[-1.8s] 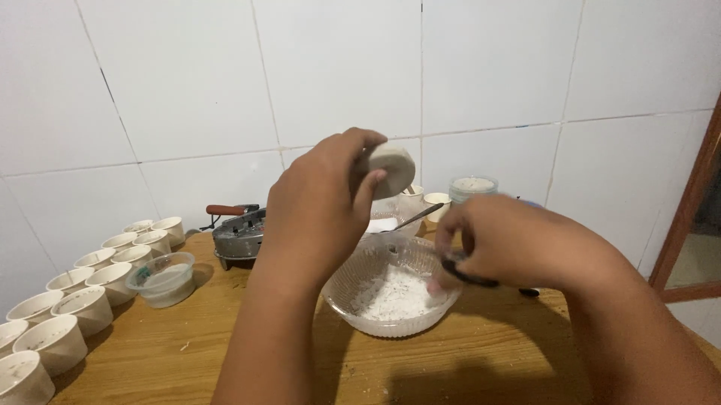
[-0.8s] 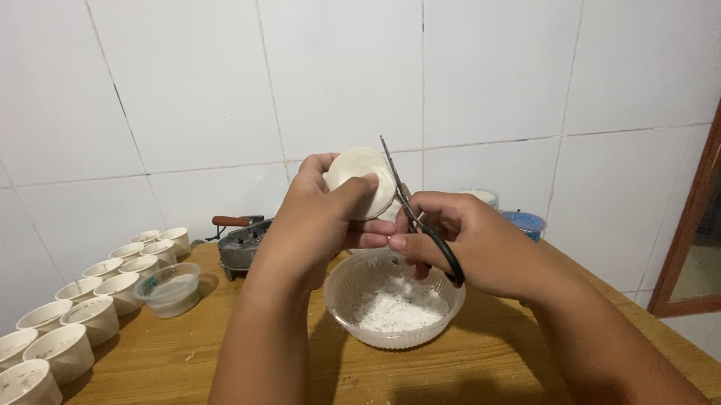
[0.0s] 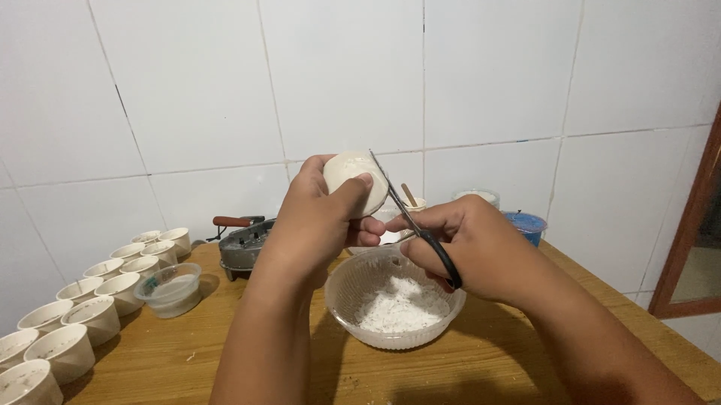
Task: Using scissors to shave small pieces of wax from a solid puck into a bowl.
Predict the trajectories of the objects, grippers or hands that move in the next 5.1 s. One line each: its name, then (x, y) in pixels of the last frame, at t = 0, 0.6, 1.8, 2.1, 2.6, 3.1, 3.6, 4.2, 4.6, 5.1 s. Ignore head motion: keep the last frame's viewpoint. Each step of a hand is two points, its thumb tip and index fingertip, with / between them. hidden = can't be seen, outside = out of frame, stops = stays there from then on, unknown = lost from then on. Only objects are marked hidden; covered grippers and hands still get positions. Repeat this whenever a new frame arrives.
round white wax puck: (356, 183) (347, 187) (359, 187) (361, 185) (352, 188) (354, 184) (357, 185) (355, 184) (354, 194) (387, 178)
black-handled scissors: (411, 223) (410, 229) (414, 219) (416, 220) (413, 228) (414, 223) (414, 222) (419, 224) (423, 231) (440, 247)
left hand: (365, 178)/(362, 173) (355, 177)/(347, 175) (369, 180)/(366, 177) (371, 178)/(367, 170) (360, 180)/(357, 179) (360, 176)/(359, 170) (365, 177)/(362, 170) (363, 175)/(360, 165) (359, 189)/(351, 175) (394, 193)/(380, 167)
right hand: (403, 244)/(376, 237) (415, 251)/(381, 246) (393, 242)/(378, 243) (398, 241)/(379, 241) (412, 249)/(385, 246) (399, 246)/(384, 245) (397, 242)/(376, 239) (401, 244)/(390, 245) (407, 256)/(402, 261) (439, 277)/(468, 258)

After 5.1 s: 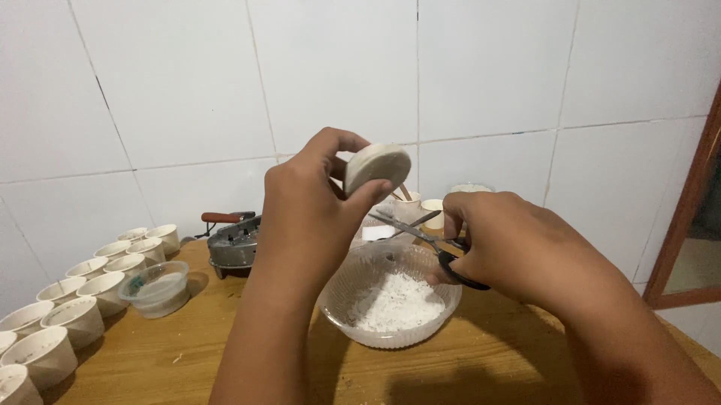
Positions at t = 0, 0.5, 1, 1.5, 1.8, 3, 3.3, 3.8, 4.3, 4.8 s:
round white wax puck: (377, 172) (397, 193) (396, 210) (394, 208) (392, 190) (388, 195) (384, 204) (383, 209) (352, 174) (351, 174)
black-handled scissors: (434, 243) (441, 258) (432, 256) (431, 257) (436, 275) (440, 268) (428, 253) (428, 255) (431, 227) (399, 217)
left hand: (385, 188)/(370, 160) (399, 204)/(399, 153) (388, 218)/(395, 191) (385, 217)/(389, 192) (391, 207)/(392, 179) (386, 202)/(383, 176) (378, 208)/(379, 183) (376, 214)/(378, 188) (344, 162)/(335, 169) (340, 164)/(352, 154)
right hand: (432, 274)/(462, 255) (429, 291)/(462, 263) (419, 298)/(453, 255) (425, 296)/(458, 254) (426, 302)/(464, 270) (459, 273)/(460, 272) (439, 282)/(466, 255) (432, 288)/(466, 251) (413, 256)/(424, 223) (369, 228)/(366, 235)

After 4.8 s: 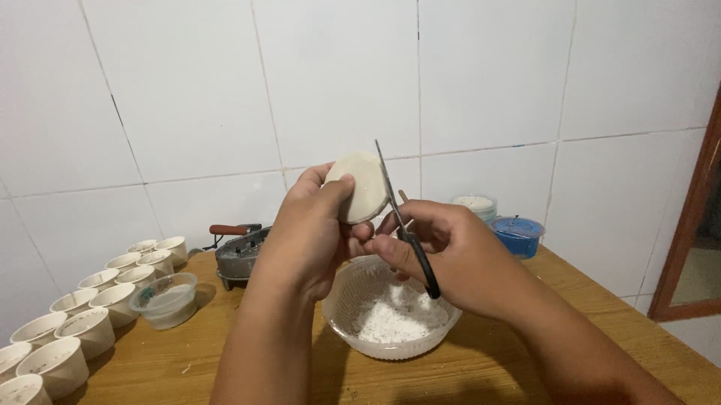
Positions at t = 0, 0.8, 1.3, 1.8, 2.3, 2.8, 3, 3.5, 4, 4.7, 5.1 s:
round white wax puck: (357, 187) (356, 181) (351, 184) (349, 188) (344, 188) (346, 196) (379, 197) (410, 222) (426, 224) (358, 210) (334, 210)
black-handled scissors: (403, 228) (409, 222) (406, 224) (405, 227) (404, 231) (423, 234) (446, 272) (444, 270) (443, 264) (334, 287) (311, 286)
left hand: (347, 178)/(358, 168) (367, 170)/(363, 160) (356, 174)/(352, 165) (352, 177)/(349, 170) (347, 176)/(341, 171) (352, 188)/(335, 177) (369, 205)/(382, 188) (422, 233)/(383, 250) (435, 222)/(433, 230) (358, 198)/(353, 218) (338, 196)/(324, 220)
right hand: (374, 240)/(371, 246) (381, 238)/(364, 233) (379, 241)/(363, 230) (379, 243)/(361, 242) (379, 250)/(368, 252) (400, 252)/(408, 268) (416, 304)/(450, 276) (424, 303)/(476, 274) (415, 289)/(430, 269) (429, 329)/(352, 323) (269, 402)/outside

